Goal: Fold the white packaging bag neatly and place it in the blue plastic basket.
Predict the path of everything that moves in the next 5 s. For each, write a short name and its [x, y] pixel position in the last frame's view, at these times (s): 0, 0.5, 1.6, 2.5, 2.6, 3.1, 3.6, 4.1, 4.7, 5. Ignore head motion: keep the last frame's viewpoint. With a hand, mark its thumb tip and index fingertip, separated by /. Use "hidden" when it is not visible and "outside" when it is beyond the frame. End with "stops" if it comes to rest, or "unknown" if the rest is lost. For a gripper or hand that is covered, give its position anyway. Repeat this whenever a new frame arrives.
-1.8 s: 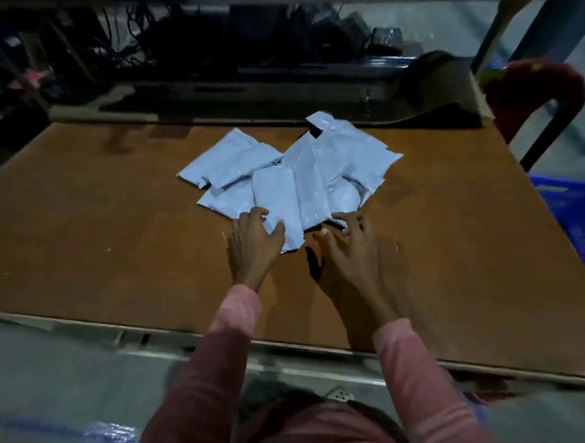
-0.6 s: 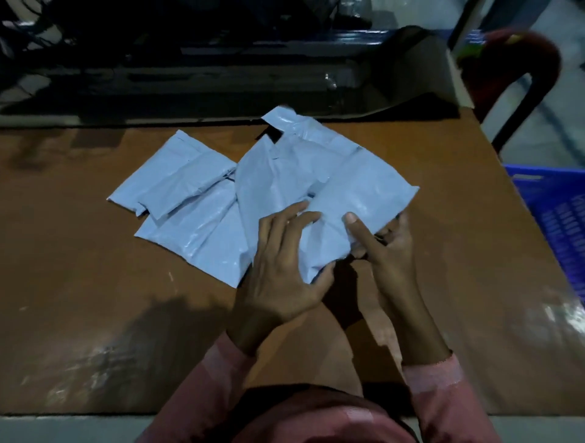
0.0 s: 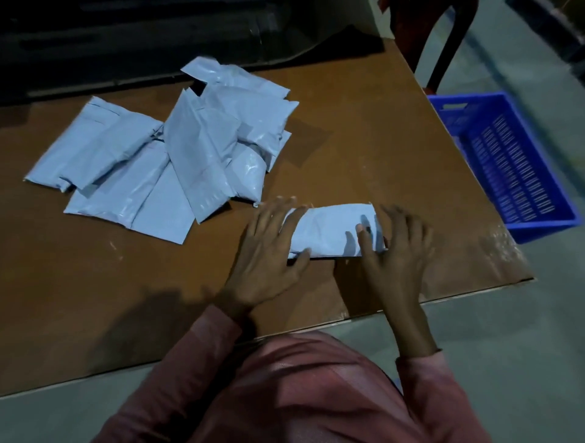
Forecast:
white packaging bag: [329, 230] [319, 231] [318, 231] [316, 232] [316, 232] [318, 234] [315, 232] stops
left hand: [306, 245]/[301, 208] [312, 254]/[306, 216] [316, 255]/[303, 220] [295, 236]/[290, 208] [295, 236]/[291, 209] [310, 276]/[300, 238] [304, 266]/[301, 235] [335, 229]/[342, 204] [334, 227]/[340, 203] [322, 246]/[324, 215]
right hand: [363, 226]/[383, 209] [333, 241]/[333, 215] [330, 246]/[335, 216] [323, 232]/[320, 207] [323, 232]/[321, 207] [330, 254]/[333, 226] [334, 256]/[330, 232] [350, 231]/[355, 210] [351, 228]/[356, 206] [357, 249]/[359, 225]

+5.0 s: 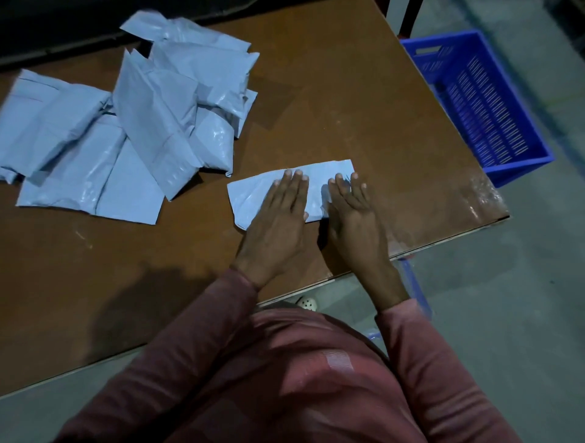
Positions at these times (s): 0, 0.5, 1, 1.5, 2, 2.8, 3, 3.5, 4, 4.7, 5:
left hand: [301, 210]/[300, 177] [303, 235]/[297, 201] [280, 198]/[265, 170] [280, 198]/[266, 169] [277, 177]/[262, 154] [278, 180]/[263, 154] [278, 183]/[263, 157] [293, 172]/[280, 144] [290, 173]/[278, 148] [283, 177]/[271, 158] [292, 201]/[278, 170]
right hand: [338, 208]/[337, 184] [327, 218]/[328, 200] [297, 185]/[300, 163] [299, 185]/[301, 161] [300, 167]/[310, 147] [296, 162]/[304, 140] [297, 167]/[304, 145] [309, 154]/[318, 130] [311, 158]/[317, 136] [310, 158]/[314, 144] [302, 181]/[306, 164]

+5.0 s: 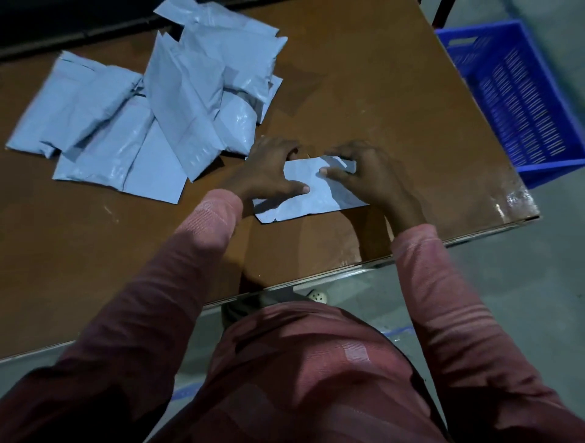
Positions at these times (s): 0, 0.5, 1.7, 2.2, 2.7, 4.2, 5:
white packaging bag: [309, 187] [325, 171] [500, 44] [452, 73] [430, 97] [475, 54] hidden
left hand: [310, 188]/[299, 157] [300, 186]/[300, 159] [481, 6]/[489, 3] [451, 35]/[446, 37] [423, 73]/[426, 80] [432, 49]/[443, 32] [216, 134]/[220, 115]
right hand: [322, 168]/[326, 152] [346, 168]/[361, 154] [530, 64]/[532, 59] [466, 93]/[468, 89] [437, 110]/[436, 111] [486, 54]/[476, 50] [263, 80]/[275, 67]

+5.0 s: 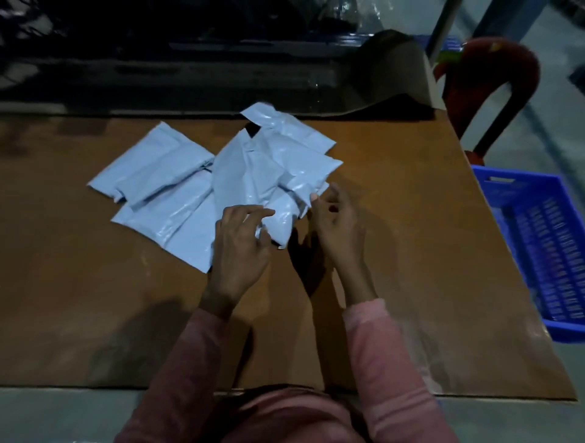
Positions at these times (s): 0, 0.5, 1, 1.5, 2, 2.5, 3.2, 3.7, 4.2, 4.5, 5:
white packaging bag: [298, 163] [328, 168] [376, 255] [372, 256] [371, 259] [369, 260] [371, 262] [371, 258] [367, 260] [365, 263] [373, 258]
left hand: [262, 228]/[270, 212] [284, 218]/[290, 203] [358, 287]/[363, 264] [378, 258]/[378, 235] [376, 258]/[378, 229] [376, 257]/[376, 231] [373, 258]/[375, 233] [373, 258]/[375, 233] [364, 236]/[367, 215] [364, 236]/[368, 213] [379, 232]/[374, 209]
right hand: [315, 195]/[327, 184] [330, 186]/[345, 183] [432, 271]/[439, 274] [394, 263]/[402, 247] [395, 261]/[407, 242] [395, 259]/[408, 239] [394, 260]/[405, 239] [395, 260]/[406, 238] [408, 248]/[420, 232] [410, 246]/[419, 232] [409, 227]/[434, 217]

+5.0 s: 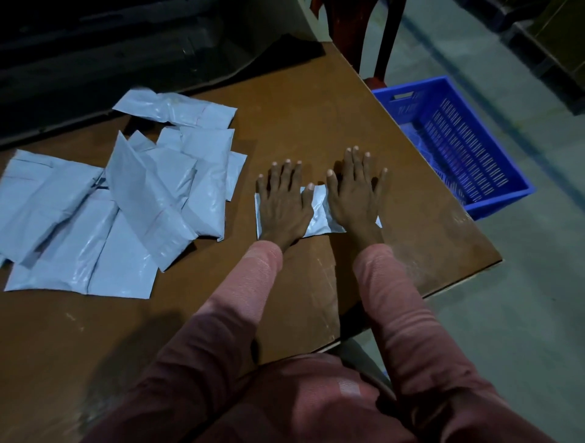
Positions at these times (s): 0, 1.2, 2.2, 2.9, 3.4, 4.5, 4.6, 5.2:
white packaging bag: [317, 211] [317, 212] [420, 139] [430, 110] [397, 130] [395, 135] [395, 135] [402, 131]
left hand: [309, 186]/[297, 165] [307, 213]/[298, 176] [385, 120]/[395, 108] [409, 98]/[413, 98] [391, 126]/[395, 128] [385, 132]/[385, 134] [386, 133]/[384, 134] [396, 128]/[396, 128]
right hand: [333, 171]/[353, 152] [328, 190]/[332, 171] [425, 139]/[433, 128] [434, 130]/[436, 130] [402, 146]/[405, 149] [397, 152]/[398, 145] [395, 150]/[397, 146] [406, 143]/[409, 139]

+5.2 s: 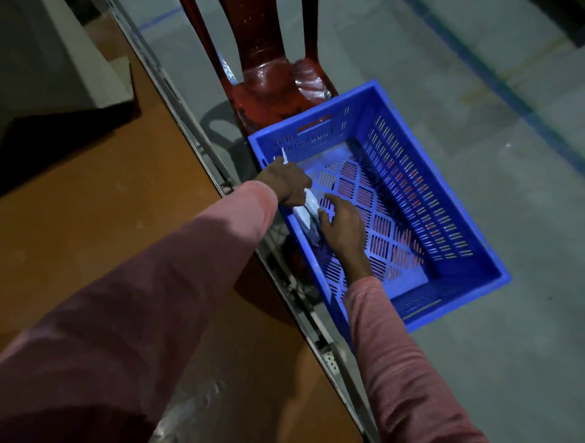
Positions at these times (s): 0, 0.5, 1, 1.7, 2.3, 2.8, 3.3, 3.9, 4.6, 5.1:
white packaging bag: [309, 198] [258, 248] hidden hidden hidden hidden hidden hidden hidden hidden
left hand: [301, 194]/[306, 185] [163, 326]/[177, 286] outside outside outside outside outside outside outside/[37, 436] outside/[43, 433]
right hand: [322, 210]/[328, 197] [249, 289]/[252, 258] outside outside outside outside outside outside/[78, 437] outside/[70, 410] outside/[86, 403]

